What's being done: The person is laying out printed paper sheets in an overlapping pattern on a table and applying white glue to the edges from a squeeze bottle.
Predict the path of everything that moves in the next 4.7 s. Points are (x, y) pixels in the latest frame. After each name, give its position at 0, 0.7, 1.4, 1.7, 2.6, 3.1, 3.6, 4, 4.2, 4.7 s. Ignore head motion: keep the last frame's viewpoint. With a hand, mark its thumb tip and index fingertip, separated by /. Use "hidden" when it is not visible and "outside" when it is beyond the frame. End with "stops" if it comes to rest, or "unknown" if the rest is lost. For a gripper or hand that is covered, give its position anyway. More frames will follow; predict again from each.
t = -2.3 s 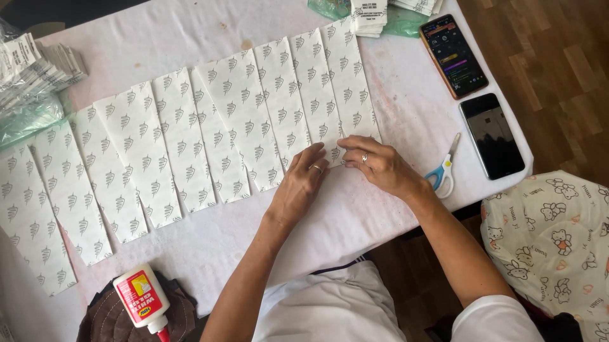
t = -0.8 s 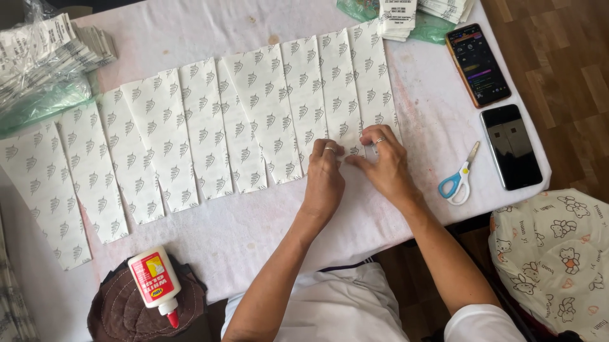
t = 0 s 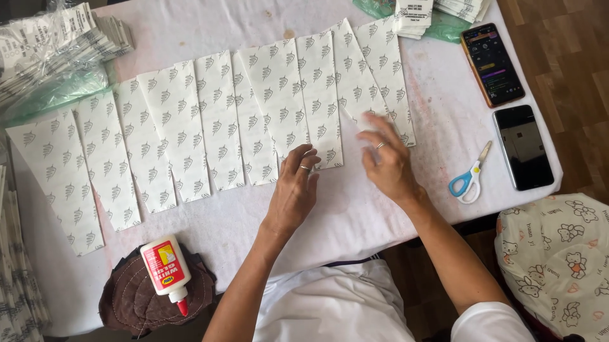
left hand: (315, 174)/(319, 162) (324, 171)/(325, 164) (330, 166)/(325, 167) (328, 163)/(324, 165) (331, 162)/(325, 155) (328, 158)/(326, 157) (321, 161)/(324, 158) (323, 164)/(329, 153) (300, 189)/(307, 179) (126, 317)/(108, 307)
right hand: (362, 149)/(356, 141) (344, 163)/(346, 161) (348, 160)/(351, 161) (346, 159)/(352, 161) (349, 156)/(346, 149) (350, 158)/(349, 151) (346, 156)/(346, 151) (348, 156)/(346, 148) (348, 155)/(342, 146) (196, 282)/(139, 288)

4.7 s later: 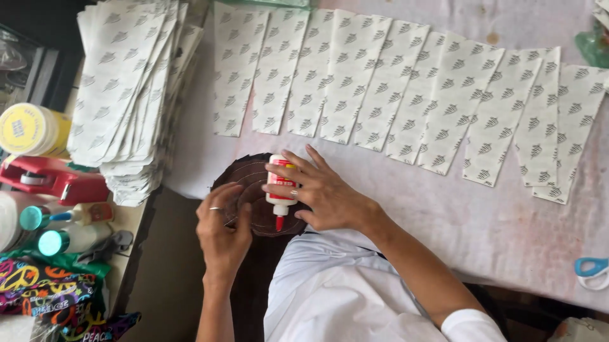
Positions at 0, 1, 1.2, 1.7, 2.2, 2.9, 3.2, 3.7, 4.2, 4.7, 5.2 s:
white glue bottle with red cap: (282, 182) (366, 187) (366, 187) (366, 187) (366, 187) (360, 191) stops
round brown quilted cloth: (255, 195) (258, 193) (259, 185) (258, 198) (267, 196) (270, 198) (262, 197) stops
printed white paper sheet: (501, 116) (501, 116) (501, 116) (501, 116) (501, 116) (501, 116) (508, 113) (503, 111) (508, 112) (526, 107) (526, 110)
left hand: (247, 204)/(242, 188) (254, 191)/(267, 187) (251, 183)/(255, 189) (250, 182)/(244, 189) (272, 193)/(261, 169) (266, 154)/(255, 168) (456, 177)/(453, 171) (466, 175)/(465, 171) (470, 170)/(479, 171) (425, 163)/(445, 151) (432, 168)/(440, 160)
right hand: (302, 210)/(269, 187) (284, 185)/(289, 196) (306, 197)/(300, 198) (452, 191)/(467, 167) (335, 208)/(337, 190) (383, 203)/(380, 203) (500, 181)/(507, 179) (493, 177)/(498, 177) (501, 177)/(504, 175) (488, 167)/(504, 144) (455, 177)/(460, 169)

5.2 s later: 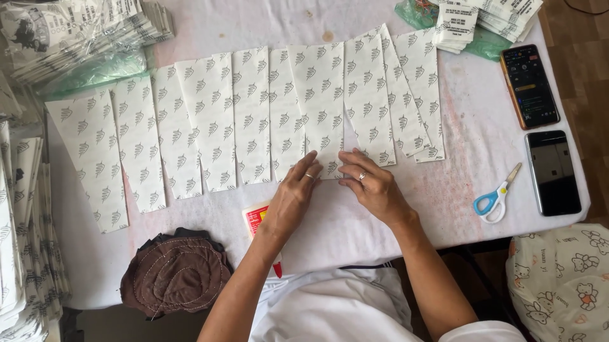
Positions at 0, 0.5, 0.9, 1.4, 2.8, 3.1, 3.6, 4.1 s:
left hand: (318, 178)/(322, 168) (319, 178)/(319, 176) (320, 170)/(319, 172) (319, 170)/(318, 167) (317, 168)/(320, 164) (306, 179)/(318, 164) (307, 191)/(318, 163) (294, 174)/(305, 159)
right hand: (340, 178)/(340, 170) (344, 176)/(344, 176) (342, 170)/(345, 173) (341, 170)/(346, 173) (344, 167)/(341, 159) (352, 166)/(339, 155) (380, 199)/(369, 175) (362, 168)/(349, 150)

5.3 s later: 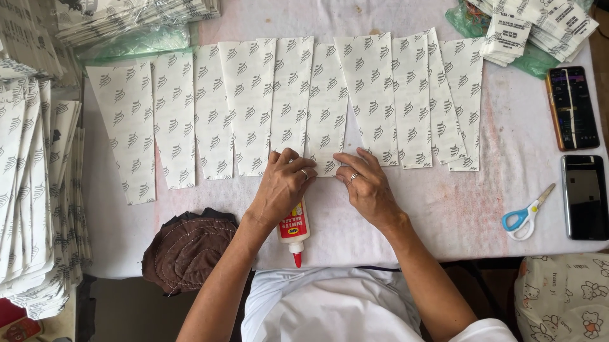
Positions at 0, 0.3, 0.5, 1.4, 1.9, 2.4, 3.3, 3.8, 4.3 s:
round brown quilted cloth: (188, 252) (188, 252) (188, 252) (188, 252) (188, 252) (188, 252) (188, 252) (202, 251) (204, 260)
left hand: (315, 177)/(312, 178) (314, 170)/(312, 172) (312, 169)/(310, 169) (314, 171)/(309, 167) (308, 170)/(308, 167) (306, 170)/(308, 168) (217, 203)/(216, 192) (197, 261)/(185, 246) (187, 253)/(183, 253)
right hand: (337, 175)/(340, 176) (336, 171)/(341, 174) (336, 170)/(341, 174) (338, 170)/(337, 164) (357, 200)/(346, 171) (354, 197)/(337, 171) (314, 189)/(305, 174) (207, 254)/(213, 250) (240, 249)/(222, 257)

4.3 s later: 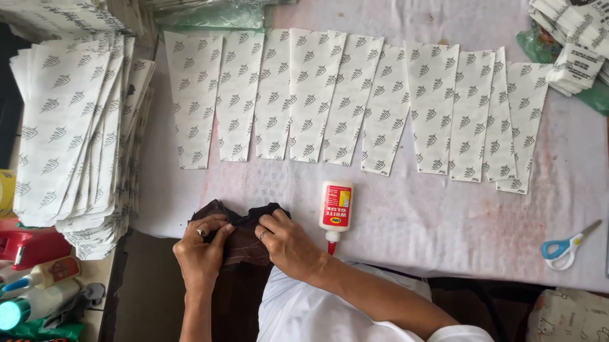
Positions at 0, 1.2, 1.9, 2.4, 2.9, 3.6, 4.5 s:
round brown quilted cloth: (240, 236) (230, 215) stops
printed white paper sheet: (387, 110) (404, 116) stops
printed white paper sheet: (351, 100) (369, 92) stops
left hand: (230, 225)/(226, 224) (353, 159)/(372, 136) (347, 166)/(352, 163) (349, 162)/(350, 162) (348, 159)/(347, 158) (355, 159)/(350, 146) (305, 146)/(324, 128)
right hand: (280, 231)/(262, 235) (396, 158)/(396, 143) (367, 170)/(368, 168) (369, 165)/(372, 166) (368, 162)/(373, 166) (370, 162)/(374, 156) (358, 160)/(356, 143)

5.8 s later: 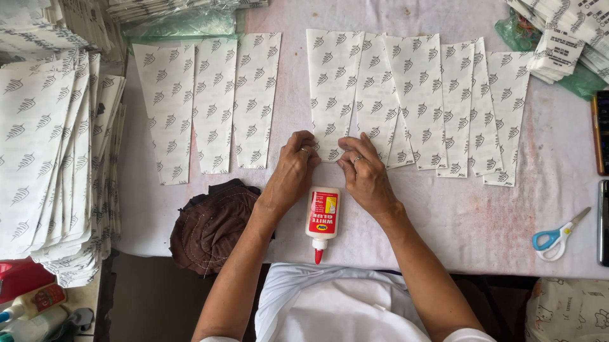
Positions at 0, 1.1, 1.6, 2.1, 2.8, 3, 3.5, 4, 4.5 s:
printed white paper sheet: (333, 92) (332, 93) (333, 94) (368, 96) stops
printed white paper sheet: (256, 100) (256, 100) (256, 100) (314, 91) (321, 96) stops
left hand: (318, 158)/(313, 160) (313, 157)/(310, 141) (270, 162)/(287, 133) (327, 150)/(333, 122) (312, 165)/(311, 165) (311, 164)/(308, 166) (311, 159)/(307, 160) (306, 158)/(302, 146) (287, 154)/(287, 138)
right hand: (336, 160)/(342, 162) (338, 157)/(340, 150) (332, 161)/(323, 146) (355, 162)/(352, 140) (332, 167)/(331, 161) (333, 166)/(333, 165) (330, 159)/(336, 160) (335, 162)/(337, 155) (336, 160)/(336, 154)

